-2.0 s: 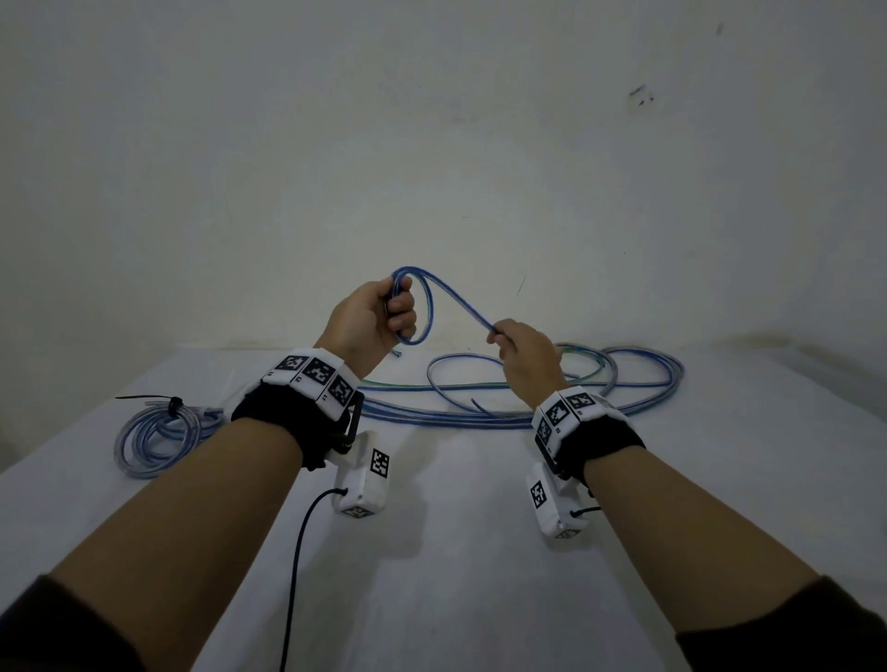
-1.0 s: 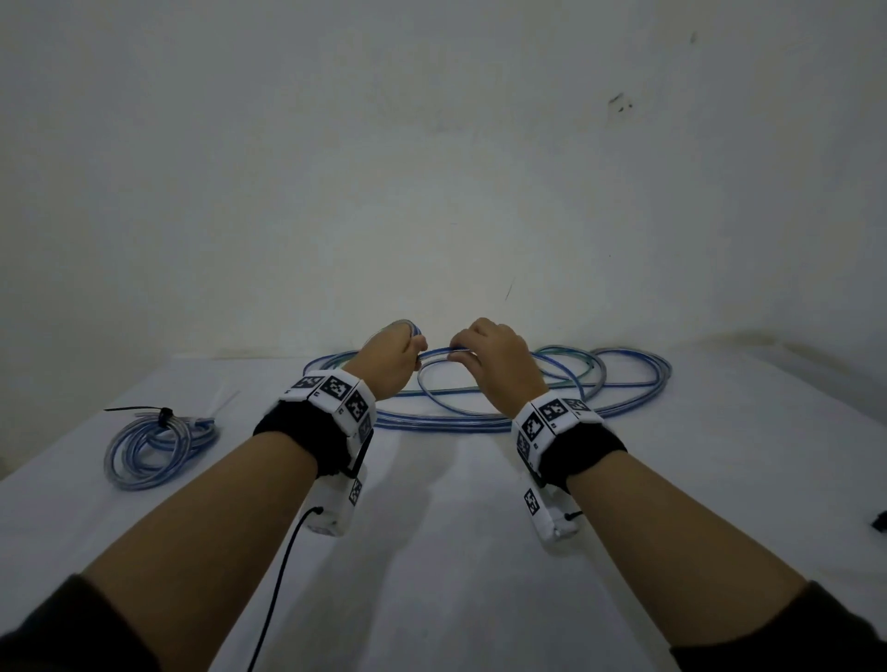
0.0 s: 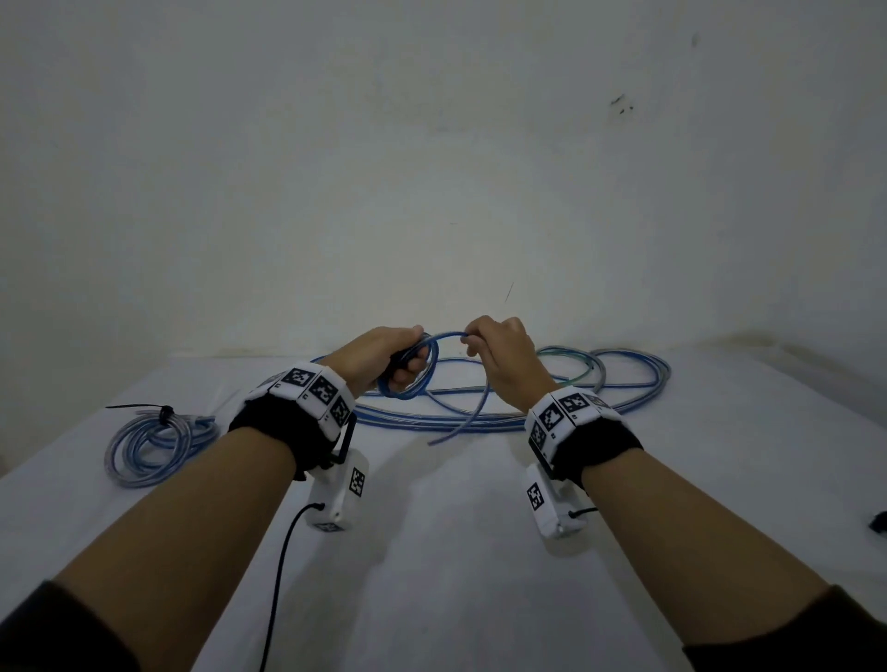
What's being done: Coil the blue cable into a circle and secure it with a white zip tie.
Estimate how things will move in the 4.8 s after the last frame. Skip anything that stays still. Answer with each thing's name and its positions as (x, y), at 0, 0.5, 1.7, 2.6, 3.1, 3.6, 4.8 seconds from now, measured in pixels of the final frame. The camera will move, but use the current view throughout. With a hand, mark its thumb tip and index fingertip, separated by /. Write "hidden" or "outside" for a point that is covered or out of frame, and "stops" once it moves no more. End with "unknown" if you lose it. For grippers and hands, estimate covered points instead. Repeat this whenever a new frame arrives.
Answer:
blue cable: (412, 364) (404, 341) (431, 346) (550, 371) (749, 416) (837, 464) (744, 444)
left hand: (422, 325)/(423, 355) (392, 307)/(403, 324) (427, 303)/(432, 331) (548, 310)/(553, 349) (722, 356)/(744, 388) (816, 404)/(829, 437) (726, 383)/(737, 419)
right hand: (468, 335)/(463, 342) (485, 356)/(481, 345) (461, 349)/(460, 344) (557, 331)/(560, 334) (758, 365)/(770, 372) outside outside

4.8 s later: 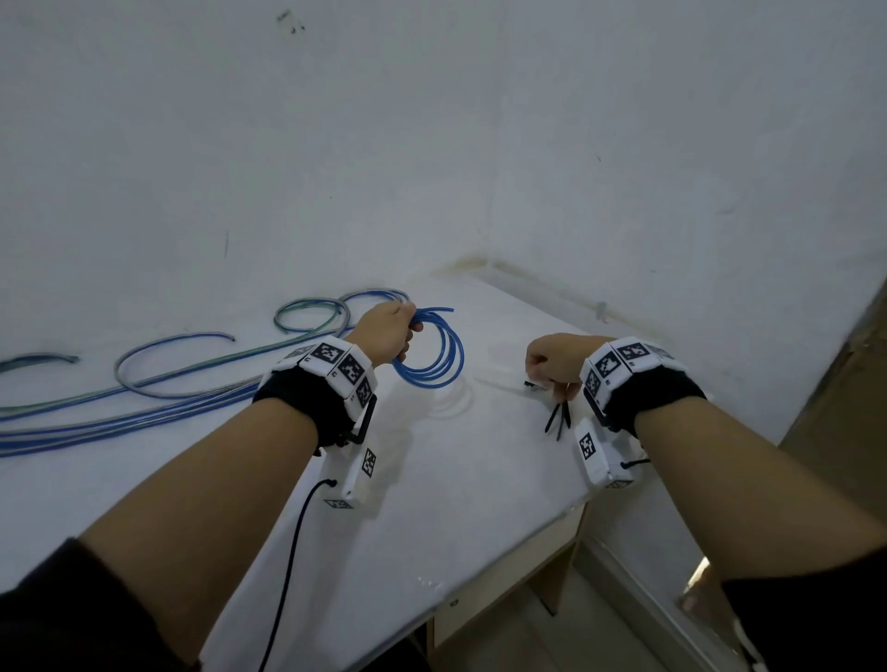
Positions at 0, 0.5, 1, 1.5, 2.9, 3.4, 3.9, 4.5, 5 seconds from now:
blue cable: (430, 349) (435, 351) (338, 343) (172, 356) (87, 362) (94, 361) (111, 366) (133, 393) (134, 397)
white zip tie: (507, 387) (514, 382) (399, 286) (193, 279) (87, 300) (102, 304) (127, 311) (181, 324) (171, 324)
left hand: (411, 300)/(419, 330) (418, 301)/(425, 332) (316, 292)/(326, 319) (132, 298)/(145, 329) (71, 298)/(71, 293) (79, 297)/(80, 295) (109, 314)/(114, 315) (143, 329)/(153, 335) (136, 325)/(142, 337)
right hand: (538, 370)/(538, 379) (534, 367)/(541, 375) (399, 284)/(400, 288) (183, 307)/(185, 303) (105, 303)/(108, 312) (121, 303)/(127, 321) (128, 296)/(133, 307) (195, 286)/(187, 295) (172, 300)/(167, 311)

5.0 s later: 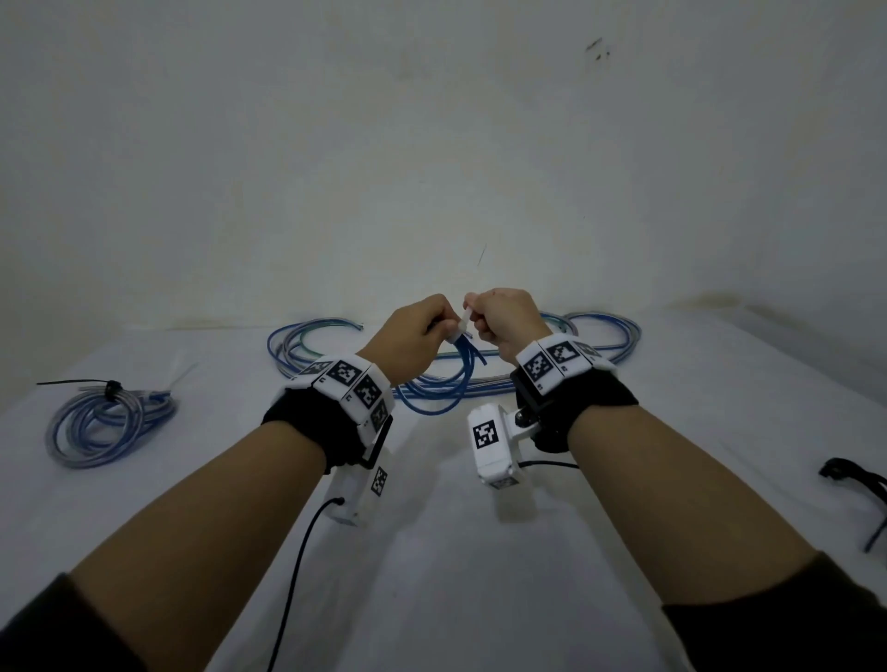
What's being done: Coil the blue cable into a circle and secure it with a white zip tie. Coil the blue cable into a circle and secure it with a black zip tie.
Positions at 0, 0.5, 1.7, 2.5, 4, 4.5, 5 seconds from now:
blue cable: (437, 377) (448, 388) (286, 366) (28, 458) (71, 458) stops
blue cable: hidden hidden hidden hidden (412, 402) (410, 325) (426, 279)
white zip tie: (464, 320) (471, 326) (282, 286) (52, 381) (106, 393) stops
left hand: (450, 318)/(452, 329) (461, 329)/(462, 339) (279, 314)/(289, 307) (35, 414)/(24, 423) (391, 384)/(393, 377) (358, 343)/(366, 349) (384, 319)/(388, 330)
right hand: (468, 300)/(466, 309) (471, 311)/(470, 320) (314, 329)/(297, 321) (56, 444)/(81, 441) (448, 409)/(447, 399) (453, 322)/(452, 308) (468, 270)/(460, 277)

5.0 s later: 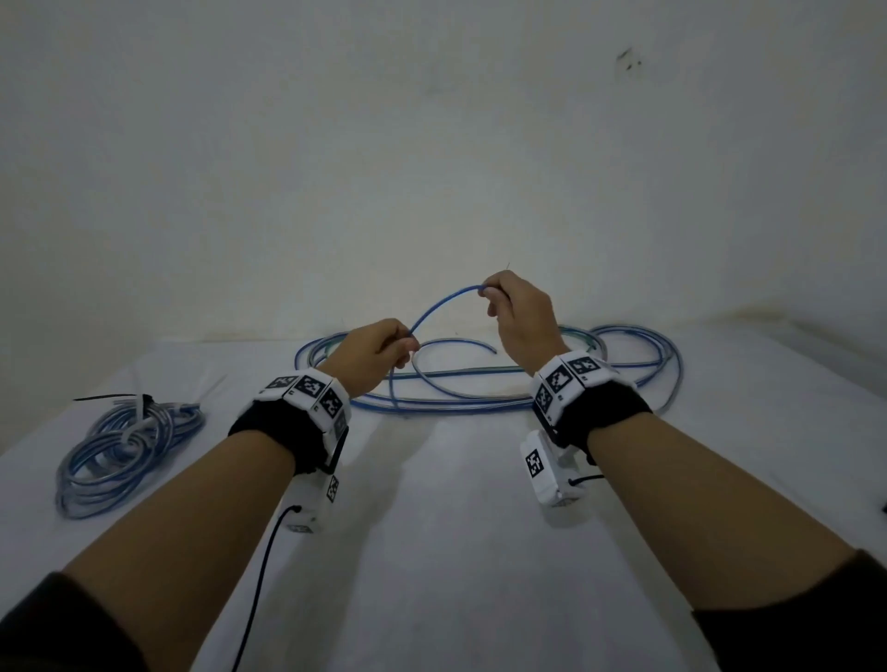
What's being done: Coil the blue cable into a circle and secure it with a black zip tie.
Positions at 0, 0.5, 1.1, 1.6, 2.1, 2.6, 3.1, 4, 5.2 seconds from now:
blue cable: (450, 296) (451, 271) (433, 339) (450, 343) (432, 327) (428, 298) (411, 287) (419, 332) (415, 362)
left hand: (408, 337)/(412, 348) (406, 300)/(410, 324) (420, 325)/(430, 334) (438, 315)/(448, 358) (404, 303)/(424, 320) (397, 283)/(413, 290) (395, 272)/(412, 279) (384, 316)/(389, 335) (423, 328)/(407, 366)
right hand: (494, 287)/(485, 295) (509, 305)/(501, 304) (447, 350)/(451, 344) (459, 328)/(460, 338) (504, 337)/(507, 331) (501, 315)/(486, 315) (484, 325)/(476, 325) (470, 324)/(461, 321) (479, 346)/(466, 359)

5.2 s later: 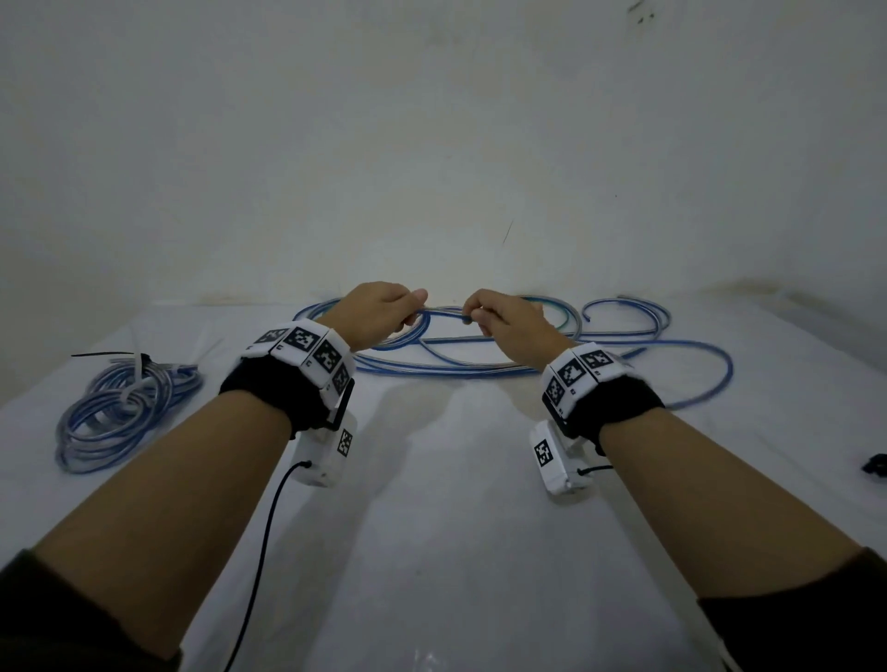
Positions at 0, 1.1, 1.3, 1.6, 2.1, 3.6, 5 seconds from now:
blue cable: (416, 323) (396, 287) (403, 288) (393, 252) (400, 280) (419, 325) (412, 310)
left hand: (424, 287)/(408, 325) (374, 240)/(372, 277) (386, 242)/(375, 282) (362, 226)/(372, 243) (407, 270)/(409, 283) (417, 302)/(413, 332) (394, 255)/(394, 289)
right hand: (480, 308)/(466, 321) (536, 282)/(528, 280) (541, 260)/(538, 265) (507, 263)/(497, 270) (442, 324)/(434, 325) (454, 311)/(446, 321) (475, 305)/(471, 300)

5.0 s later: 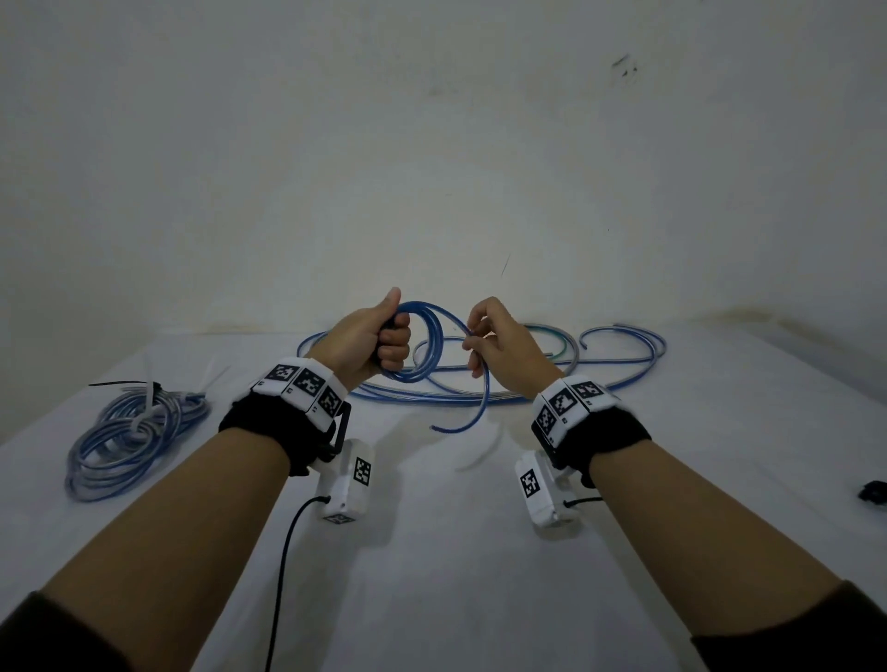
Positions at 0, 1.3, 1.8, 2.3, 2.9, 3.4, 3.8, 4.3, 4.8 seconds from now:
blue cable: (414, 341) (432, 333) (542, 371) (735, 408) (832, 466) (798, 452) (702, 413) (529, 371) (434, 370)
black zip tie: hidden hidden hidden hidden outside (882, 477) (839, 362) (567, 322) (453, 309)
left hand: (397, 289)/(397, 321) (432, 294)/(437, 322) (546, 304)/(549, 350) (721, 347)/(739, 381) (816, 403)/(830, 438) (787, 390)/(800, 426) (685, 357)/(696, 389) (513, 314)/(528, 348) (424, 314)/(429, 334)
right hand: (474, 336)/(471, 331) (478, 319)/(475, 305) (553, 330)/(538, 317) (744, 354)/(735, 363) outside outside (828, 367)/(826, 373) (558, 346)/(553, 343) (453, 315)/(442, 327)

